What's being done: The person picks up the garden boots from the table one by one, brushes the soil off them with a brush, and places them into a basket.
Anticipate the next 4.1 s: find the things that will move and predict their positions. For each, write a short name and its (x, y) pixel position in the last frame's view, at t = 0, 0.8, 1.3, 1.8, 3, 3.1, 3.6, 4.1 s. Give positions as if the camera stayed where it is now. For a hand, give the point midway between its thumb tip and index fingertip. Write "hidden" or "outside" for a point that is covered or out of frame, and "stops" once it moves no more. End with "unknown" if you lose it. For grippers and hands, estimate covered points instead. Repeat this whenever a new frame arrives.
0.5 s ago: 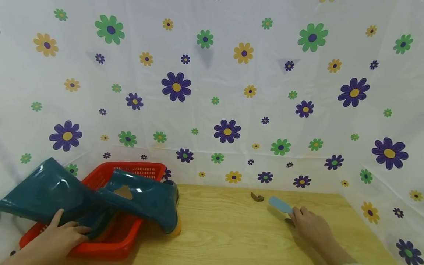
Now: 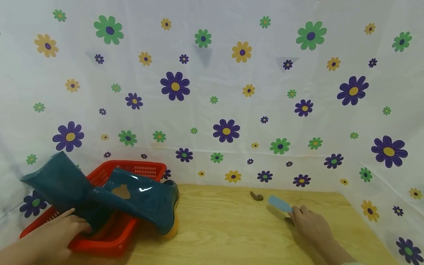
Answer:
mud-stained teal rubber boot: (142, 199) (143, 197) (158, 194) (187, 207) (209, 221) (211, 227) (214, 231) (208, 227)
left hand: (90, 235) (109, 178) (142, 165) (176, 168) (193, 165) (194, 166) (213, 216) (230, 241)

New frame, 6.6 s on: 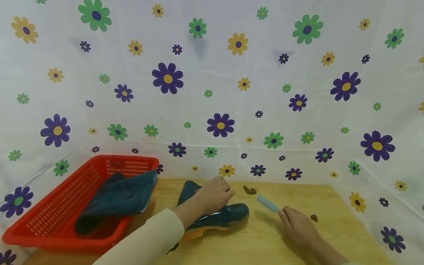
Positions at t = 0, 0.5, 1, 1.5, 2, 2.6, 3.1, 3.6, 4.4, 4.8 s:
light blue brush: (270, 205) (269, 204) (271, 203) (266, 196) (253, 193) (255, 195) (264, 198) (269, 201) (269, 206) (269, 205)
left hand: (224, 193) (222, 223) (216, 207) (212, 207) (214, 208) (216, 209) (227, 222) (228, 218) (226, 213) (227, 215)
right hand: (269, 208) (268, 209) (269, 209) (263, 202) (254, 200) (254, 201) (263, 203) (267, 206) stops

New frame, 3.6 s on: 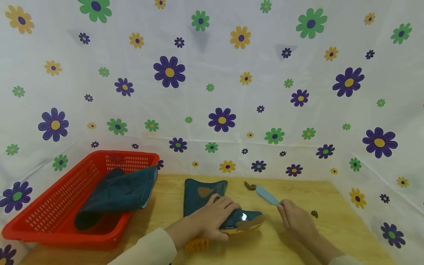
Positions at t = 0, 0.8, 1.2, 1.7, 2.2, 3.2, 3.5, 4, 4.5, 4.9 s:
light blue brush: (270, 197) (270, 202) (271, 200) (273, 200) (278, 201) (275, 213) (272, 210) (270, 211) (272, 210) (276, 208)
right hand: (268, 202) (270, 205) (269, 204) (271, 203) (277, 202) (272, 215) (269, 212) (267, 207) (267, 206) (269, 204)

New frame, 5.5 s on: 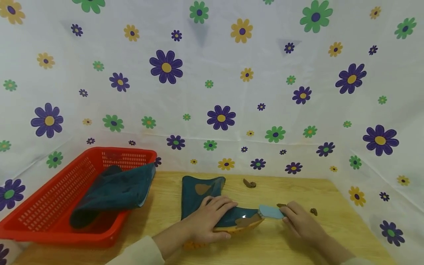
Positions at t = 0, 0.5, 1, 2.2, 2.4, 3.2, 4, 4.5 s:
light blue brush: (273, 213) (274, 212) (262, 213) (263, 214) (260, 213) (263, 214) (263, 215) (255, 216)
right hand: (269, 208) (269, 208) (261, 208) (260, 209) (259, 206) (261, 209) (261, 210) (256, 210)

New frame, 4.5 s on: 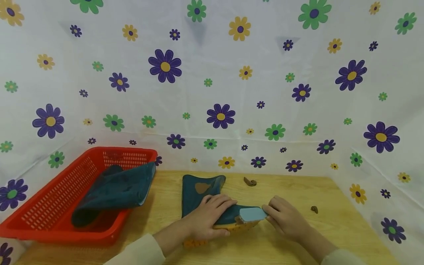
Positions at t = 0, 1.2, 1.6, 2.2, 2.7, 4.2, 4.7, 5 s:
light blue brush: (255, 214) (253, 214) (264, 212) (253, 217) (246, 218) (258, 205) (267, 201) (270, 198)
right hand: (256, 208) (253, 206) (260, 204) (251, 208) (246, 208) (256, 198) (265, 196) (268, 195)

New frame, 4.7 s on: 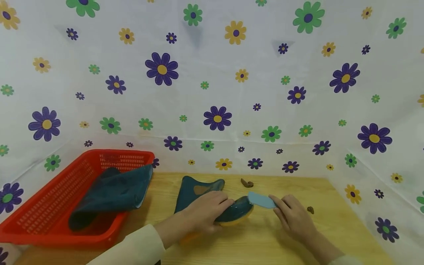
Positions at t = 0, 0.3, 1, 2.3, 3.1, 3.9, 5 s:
light blue brush: (264, 202) (267, 199) (271, 194) (253, 197) (228, 177) (215, 175) (217, 167)
left hand: (223, 210) (224, 215) (185, 181) (185, 154) (197, 158) (194, 153) (199, 152)
right hand: (261, 197) (265, 196) (267, 193) (251, 194) (230, 176) (217, 180) (217, 176)

